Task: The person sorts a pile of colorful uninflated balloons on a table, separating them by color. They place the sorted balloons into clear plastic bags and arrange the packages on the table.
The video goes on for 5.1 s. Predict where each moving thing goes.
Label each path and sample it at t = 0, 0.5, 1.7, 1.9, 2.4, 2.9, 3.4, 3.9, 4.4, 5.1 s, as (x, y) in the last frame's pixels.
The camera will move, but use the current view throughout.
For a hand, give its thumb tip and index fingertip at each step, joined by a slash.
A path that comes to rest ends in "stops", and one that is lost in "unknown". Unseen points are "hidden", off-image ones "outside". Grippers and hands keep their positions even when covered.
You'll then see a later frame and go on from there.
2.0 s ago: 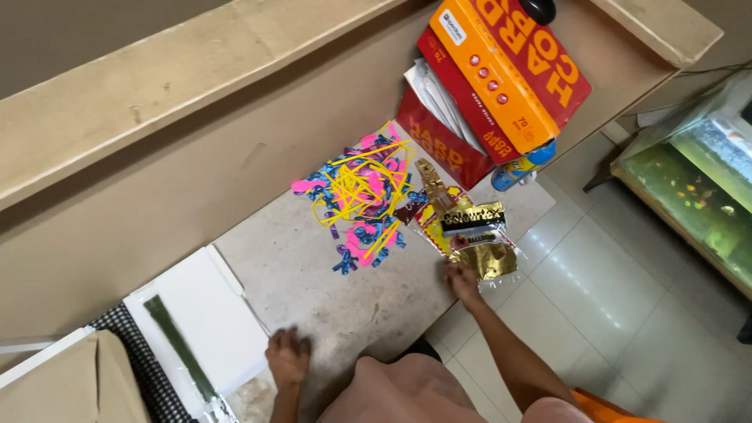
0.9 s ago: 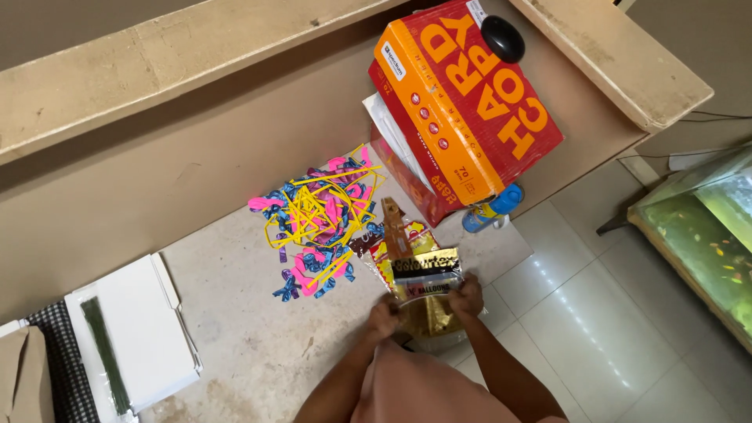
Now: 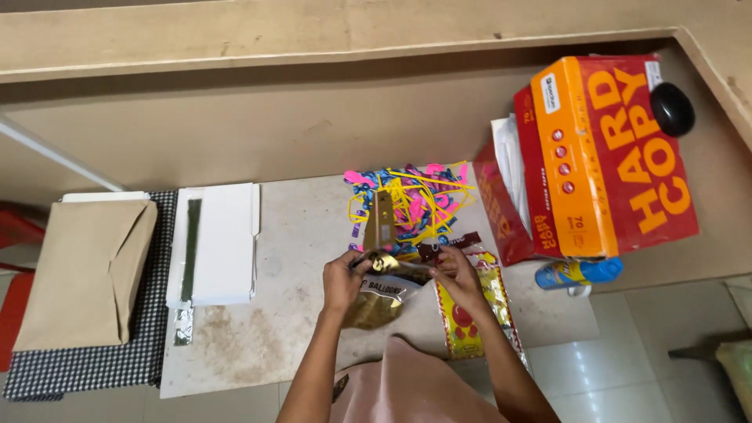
gold and clear plastic balloon bag: (383, 289) (371, 283) (369, 268) (378, 274) (380, 284) (409, 296) (365, 275) (352, 266) (346, 259) (363, 246)
long yellow balloon: hidden hidden hidden hidden hidden hidden hidden hidden (387, 231) (344, 251)
left hand: (368, 260)/(364, 252) (353, 262)/(338, 247) (383, 287)/(387, 263) (394, 304)/(403, 276) (402, 308)/(416, 283) (387, 302)/(405, 297) (360, 299)/(354, 266) (335, 288)/(331, 258) (335, 286)/(336, 251) (353, 280)/(351, 249)
right hand: (432, 271)/(441, 249) (391, 286)/(385, 281) (409, 298)/(397, 280) (402, 315)/(404, 299) (398, 314)/(394, 305) (390, 298)/(385, 287) (367, 299)/(370, 286) (403, 252)/(401, 237) (399, 235)/(400, 231) (367, 272)/(355, 267)

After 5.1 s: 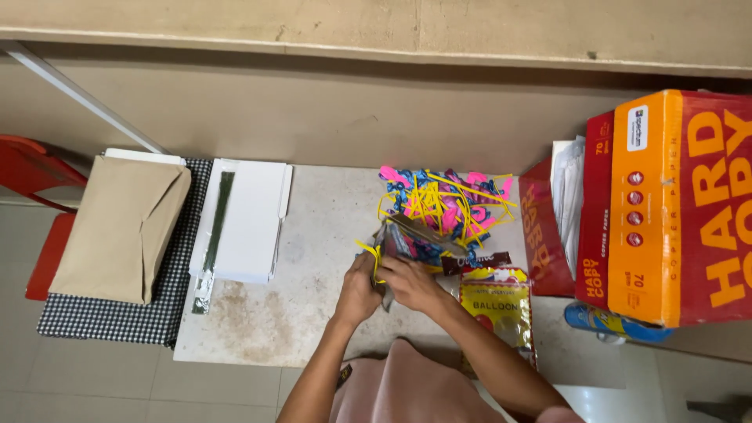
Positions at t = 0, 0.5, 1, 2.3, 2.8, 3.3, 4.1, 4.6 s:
gold and clear plastic balloon bag: (394, 255) (376, 262) (380, 268) (387, 255) (384, 269) (383, 268) (387, 268) (394, 273)
long yellow balloon: hidden hidden (423, 228) (377, 261) (369, 269) (366, 267) hidden hidden
long yellow balloon: hidden hidden hidden hidden hidden (423, 274) (388, 283) (406, 281)
left hand: (377, 288)/(380, 255) (359, 290)/(357, 249) (362, 294)/(358, 253) (373, 284)/(369, 244) (359, 290)/(360, 252) (357, 291)/(359, 252) (370, 289)/(370, 253) (375, 290)/(372, 250)
right hand: (392, 280)/(380, 272) (379, 272)/(377, 260) (429, 238)/(430, 229) (386, 279)/(380, 268) (420, 249)/(417, 243) (433, 277)/(434, 270) (393, 291)/(392, 271) (417, 270)/(418, 284)

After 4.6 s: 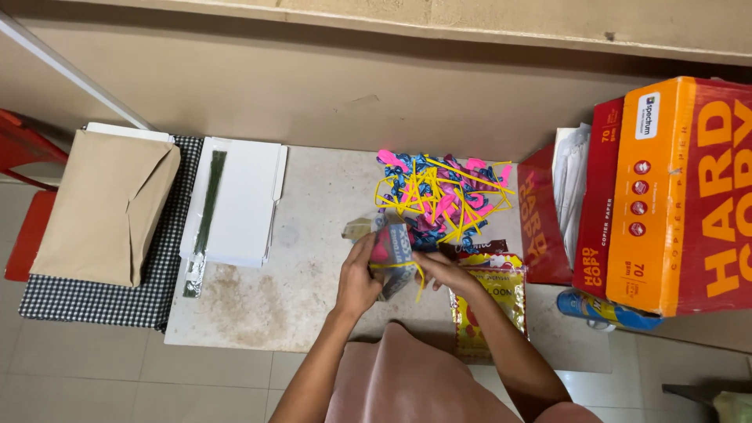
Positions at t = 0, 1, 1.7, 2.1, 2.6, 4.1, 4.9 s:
gold and clear plastic balloon bag: (392, 257) (390, 251) (380, 238) (386, 245) (371, 240) (365, 242) (372, 240)
long yellow balloon: hidden (402, 209) (402, 197) (373, 250) hidden hidden hidden
long yellow balloon: hidden hidden hidden hidden (392, 200) (363, 245) (357, 247)
left hand: (374, 274)/(372, 234) (368, 276)/(368, 235) (366, 258)/(359, 218) (370, 267)/(371, 226) (351, 261)/(342, 222) stops
right hand: (415, 255)/(415, 269) (404, 217)/(412, 204) (399, 223)/(399, 224) (372, 256)/(376, 247) (395, 197)/(394, 201) (379, 236)/(387, 231) (428, 205)/(431, 203)

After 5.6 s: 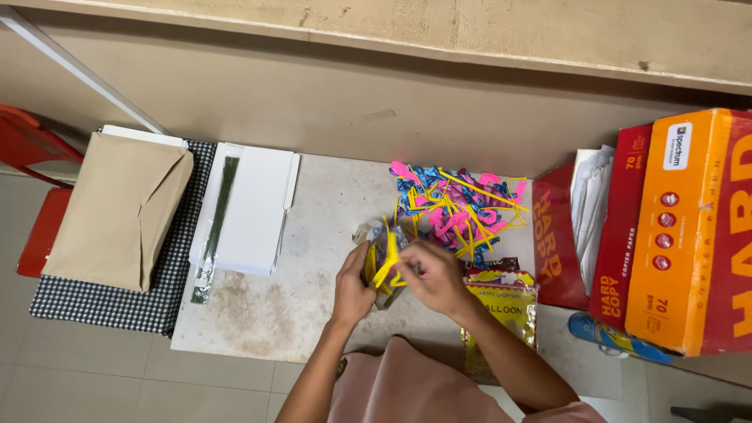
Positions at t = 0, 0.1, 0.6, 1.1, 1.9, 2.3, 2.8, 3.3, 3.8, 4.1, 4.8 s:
gold and clear plastic balloon bag: (383, 264) (387, 263) (397, 271) (394, 279) (387, 268) (376, 265) (377, 261) (371, 270) (356, 263) (357, 252) (357, 252)
bunch of long yellow balloons: (389, 258) (380, 265) (382, 273) (386, 277) (382, 266) (373, 271) (372, 263) hidden hidden hidden hidden
bunch of long yellow balloons: hidden hidden hidden hidden (427, 207) (441, 204) (414, 174) (372, 235) (355, 244) hidden hidden
left hand: (369, 284)/(366, 244) (370, 282)/(365, 244) (378, 294)/(379, 251) (373, 296)/(374, 251) (359, 287)/(376, 256) (351, 282)/(359, 247) (355, 277)/(358, 241) (353, 296)/(356, 256) (336, 285)/(337, 245) (333, 274)/(336, 234) (329, 270)/(338, 232)
right hand: (399, 263)/(403, 259) (390, 275)/(390, 268) (383, 282)/(380, 271) (401, 255)/(402, 247) (433, 211)/(432, 201) (446, 216)/(445, 213) (445, 187)/(445, 183) (364, 288)/(361, 281) (394, 238)/(392, 234) (420, 231)/(423, 225) (422, 228)/(428, 229)

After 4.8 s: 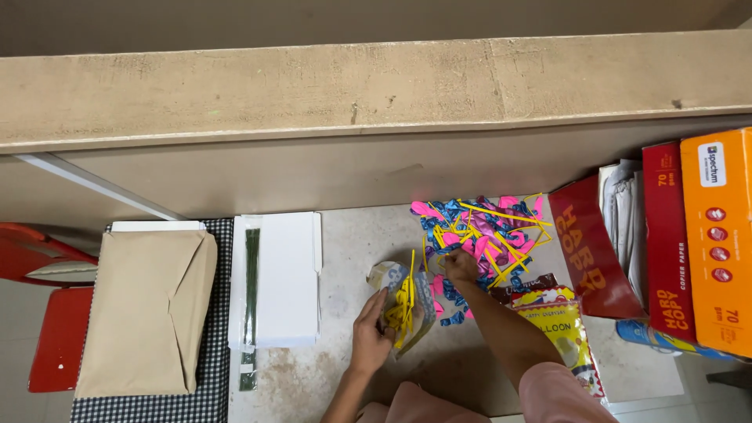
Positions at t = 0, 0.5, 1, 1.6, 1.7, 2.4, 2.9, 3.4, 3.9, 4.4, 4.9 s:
gold and clear plastic balloon bag: (407, 305) (410, 307) (415, 311) (426, 333) (426, 335) (430, 335) (428, 340) (419, 328) (423, 307) (418, 308) (430, 313)
bunch of long yellow balloons: hidden (458, 240) (440, 346) (448, 338) (459, 338) (449, 342) (422, 334) (406, 324) (413, 305) (409, 308) (415, 318)
long yellow balloon: hidden hidden hidden hidden hidden hidden hidden hidden (489, 272) (469, 260) (506, 285)
left hand: (384, 330)/(383, 288) (389, 326)/(388, 285) (396, 336)/(393, 296) (405, 351)/(404, 311) (405, 351)/(406, 311) (407, 355)/(406, 317) (407, 357)/(407, 316) (397, 350)/(395, 310) (408, 336)/(397, 297) (407, 338)/(392, 301) (417, 343)/(402, 305)
right hand: (445, 256)/(450, 255) (484, 256)/(481, 255) (485, 313)/(492, 330) (497, 302)/(498, 315) (518, 306)/(521, 323) (466, 341)/(487, 342) (445, 341)/(451, 320) (525, 311)/(522, 307) (475, 297)/(475, 293) (474, 275)/(481, 274) (509, 293)/(513, 290)

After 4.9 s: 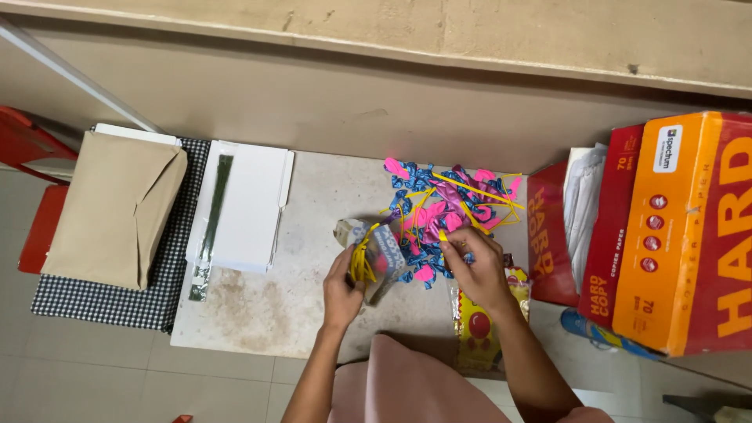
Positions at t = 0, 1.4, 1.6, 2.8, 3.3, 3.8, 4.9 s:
gold and clear plastic balloon bag: (376, 258) (351, 272) (349, 269) (355, 265) (358, 274) (358, 264) (366, 267)
long yellow balloon: hidden (409, 215) (417, 210) (321, 267) (334, 264) (344, 262) hidden
long yellow balloon: hidden hidden hidden hidden (401, 203) (412, 210) (418, 243)
left hand: (357, 284)/(350, 245) (332, 292)/(332, 252) (328, 290)/(327, 251) (337, 283)/(336, 243) (341, 290)/(346, 253) (334, 281)/(336, 241) (344, 282)/(346, 243)
right hand: (445, 244)/(449, 242) (397, 234)/(400, 233) (406, 234)/(412, 235) (348, 279)/(362, 284) (363, 272)/(365, 260) (419, 226)/(424, 224) (429, 237)/(434, 235)

